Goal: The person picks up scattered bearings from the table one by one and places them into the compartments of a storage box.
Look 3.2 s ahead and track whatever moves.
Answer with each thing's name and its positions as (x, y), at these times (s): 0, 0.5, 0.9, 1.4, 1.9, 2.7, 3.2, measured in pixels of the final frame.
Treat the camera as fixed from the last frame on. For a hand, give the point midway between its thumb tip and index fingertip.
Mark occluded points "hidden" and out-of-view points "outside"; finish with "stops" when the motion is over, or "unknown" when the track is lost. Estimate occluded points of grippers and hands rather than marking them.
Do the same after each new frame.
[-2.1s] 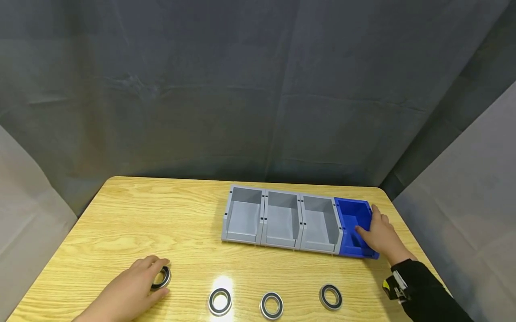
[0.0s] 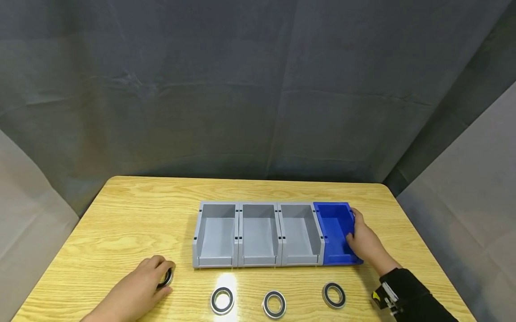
steel bearing with black seal: (162, 276) (165, 275) (165, 273) (168, 272) (172, 249) (217, 231) (223, 233)
left hand: (178, 280) (180, 279) (180, 278) (183, 274) (186, 249) (227, 232) (232, 228)

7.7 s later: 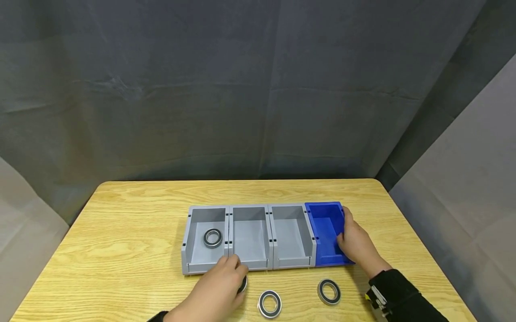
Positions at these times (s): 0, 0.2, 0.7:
steel bearing with black seal: (236, 283) (246, 275) (252, 252)
left hand: (246, 282) (255, 274) (260, 253)

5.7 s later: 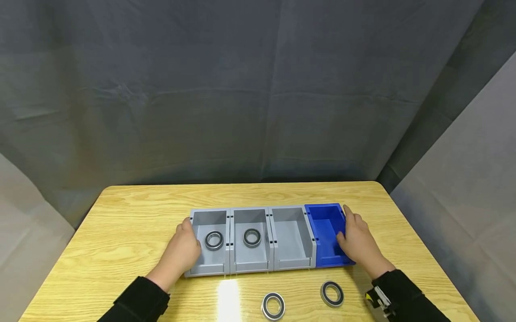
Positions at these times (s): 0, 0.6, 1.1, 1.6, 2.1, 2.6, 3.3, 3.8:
steel bearing with black seal: (273, 306) (273, 306) (273, 306) (272, 305) (273, 304) (282, 283) (295, 252) (289, 236)
right hand: (342, 218) (299, 255) (264, 311) (260, 318) (259, 316) (272, 289) (287, 254) (283, 235)

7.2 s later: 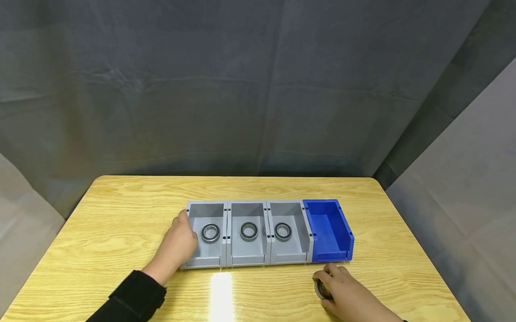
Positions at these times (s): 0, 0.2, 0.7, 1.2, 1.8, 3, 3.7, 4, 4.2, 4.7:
steel bearing with black seal: (325, 287) (325, 287) (326, 287) (337, 258) (328, 234) hidden hidden (322, 230) stops
right hand: (317, 291) (317, 290) (318, 290) (328, 259) (321, 233) (315, 226) (313, 226) (315, 226) (317, 231) (322, 243)

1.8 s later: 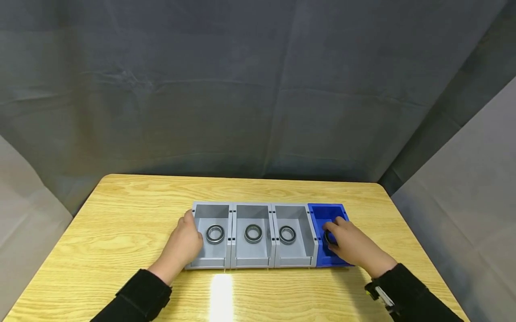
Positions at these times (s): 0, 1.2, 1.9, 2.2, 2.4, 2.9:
right hand: (326, 237) (320, 230) (318, 230) (319, 230) (322, 235) (327, 247)

